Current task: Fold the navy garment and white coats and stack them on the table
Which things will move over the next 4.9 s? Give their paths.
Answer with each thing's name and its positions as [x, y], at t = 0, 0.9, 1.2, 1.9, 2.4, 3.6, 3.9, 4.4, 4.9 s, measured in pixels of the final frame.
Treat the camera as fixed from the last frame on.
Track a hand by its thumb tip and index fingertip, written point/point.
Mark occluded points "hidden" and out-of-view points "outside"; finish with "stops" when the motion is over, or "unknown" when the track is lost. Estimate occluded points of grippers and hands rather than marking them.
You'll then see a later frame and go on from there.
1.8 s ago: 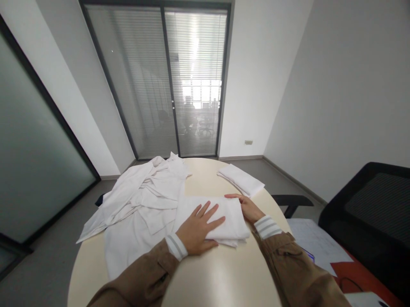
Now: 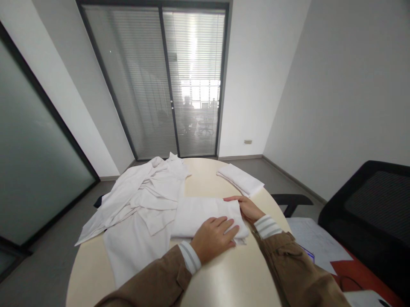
folded white coat: [210, 218] [209, 216] [209, 216] [209, 216] [210, 217] [219, 199] stops
left hand: [237, 244]/[239, 229] [238, 244]/[246, 229] [223, 222]/[225, 218] [219, 224]/[209, 202] [218, 225]/[209, 203] [192, 196]/[181, 189] [198, 196]/[195, 193] [195, 204]/[193, 195] [194, 197]/[193, 190]
right hand: [230, 205]/[225, 201] [235, 195]/[227, 190] [221, 205]/[215, 196] [232, 197]/[229, 200] [234, 201]/[230, 199] [239, 196]/[242, 186] [243, 193]/[246, 183] [234, 206]/[235, 190] [236, 198]/[234, 192]

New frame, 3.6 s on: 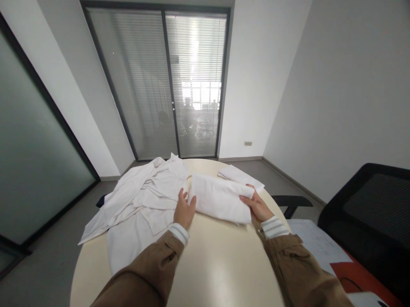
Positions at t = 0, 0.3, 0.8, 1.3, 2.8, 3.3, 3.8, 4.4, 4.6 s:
folded white coat: [221, 199] [224, 199] [220, 200] [222, 198] [243, 175] stops
left hand: [194, 197]/[183, 189] [200, 197]/[197, 193] [196, 204]/[195, 195] [195, 197]/[195, 191] [208, 217]/[212, 203] [208, 218]/[213, 208] [208, 218]/[214, 211] [174, 200]/[173, 195] [174, 194]/[174, 195]
right hand: [240, 196]/[243, 186] [244, 193]/[247, 184] [236, 206]/[236, 191] [238, 199]/[235, 192] [254, 179]/[255, 178] [239, 177]/[243, 169] [225, 189]/[224, 178] [212, 203]/[210, 195] [211, 203]/[210, 195]

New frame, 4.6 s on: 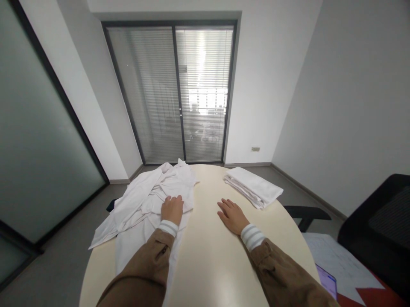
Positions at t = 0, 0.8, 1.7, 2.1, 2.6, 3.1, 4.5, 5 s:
loose white coat: [165, 192] [172, 195] [171, 196] [176, 190] [192, 200] [208, 207] [215, 213] [210, 227]
left hand: [182, 201]/[182, 202] [186, 199]/[186, 193] [151, 192]/[151, 187] [190, 200]/[193, 198] [188, 199]/[181, 187] [191, 209]/[188, 194] [182, 208]/[186, 198] [203, 215]/[199, 198]
right hand: [220, 212]/[218, 204] [204, 215]/[200, 207] [205, 217]/[199, 209] [206, 216]/[212, 191] [216, 203]/[210, 200] [234, 197]/[233, 185] [221, 214]/[222, 211] [216, 212]/[214, 202]

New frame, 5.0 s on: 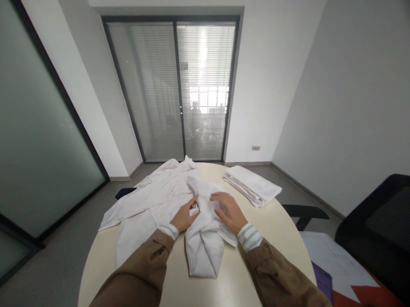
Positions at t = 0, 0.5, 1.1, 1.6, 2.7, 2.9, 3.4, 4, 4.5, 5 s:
loose white coat: [207, 223] [204, 229] [203, 228] [206, 225] [211, 226] [211, 227] [205, 213] [198, 205] [201, 212] [197, 209]
left hand: [201, 213]/[198, 195] [198, 201]/[199, 194] [191, 204]/[196, 198] [187, 195]/[194, 192] [198, 203]/[191, 190] [197, 204]/[192, 208] [160, 178]/[169, 174] [171, 175]/[164, 173] [173, 198]/[176, 189] [169, 192]/[157, 185]
right hand: [214, 210]/[212, 199] [210, 214]/[202, 207] [222, 200]/[228, 192] [233, 191]/[229, 187] [232, 194]/[230, 185] [234, 192]/[230, 184] [252, 184]/[248, 174] [230, 169]/[231, 158] [236, 197]/[245, 196] [237, 184]/[242, 171]

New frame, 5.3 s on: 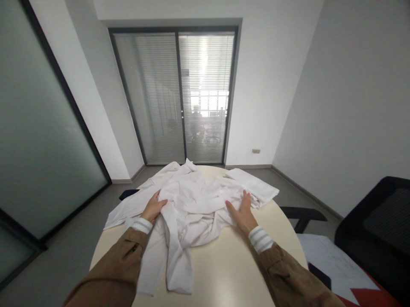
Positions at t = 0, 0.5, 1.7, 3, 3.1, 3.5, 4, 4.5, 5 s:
loose white coat: [195, 211] [194, 210] [193, 218] [192, 223] [192, 227] [193, 226] [195, 230] [206, 232] [211, 244]
left hand: [169, 199]/[164, 190] [174, 203]/[169, 190] [156, 195]/[154, 190] [169, 201]/[169, 199] [163, 200]/[163, 198] [159, 201]/[158, 202] [164, 202]/[165, 203] [161, 202]/[160, 204] unknown
right hand: [227, 203]/[243, 191] [229, 210]/[233, 193] [246, 199]/[242, 195] [234, 206]/[237, 216] [248, 199]/[249, 210] [264, 197]/[262, 202] [238, 247]/[233, 216] [291, 203]/[278, 190] [276, 251]/[268, 243]

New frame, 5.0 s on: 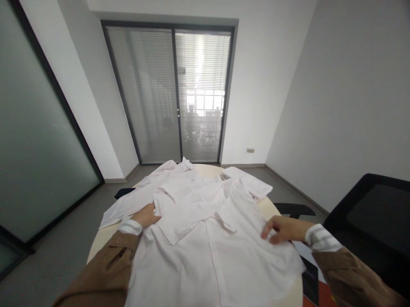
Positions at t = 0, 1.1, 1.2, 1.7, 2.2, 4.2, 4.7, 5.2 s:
loose white coat: [208, 239] [203, 234] [203, 231] [202, 225] [198, 219] [199, 216] [200, 219] [199, 223]
right hand: [270, 242]/[262, 236] [237, 204]/[245, 212] [236, 195]/[239, 200] [222, 184]/[220, 188] [221, 175]/[217, 174] [237, 150]/[237, 152] [236, 167]/[237, 167] [217, 195]/[225, 195]

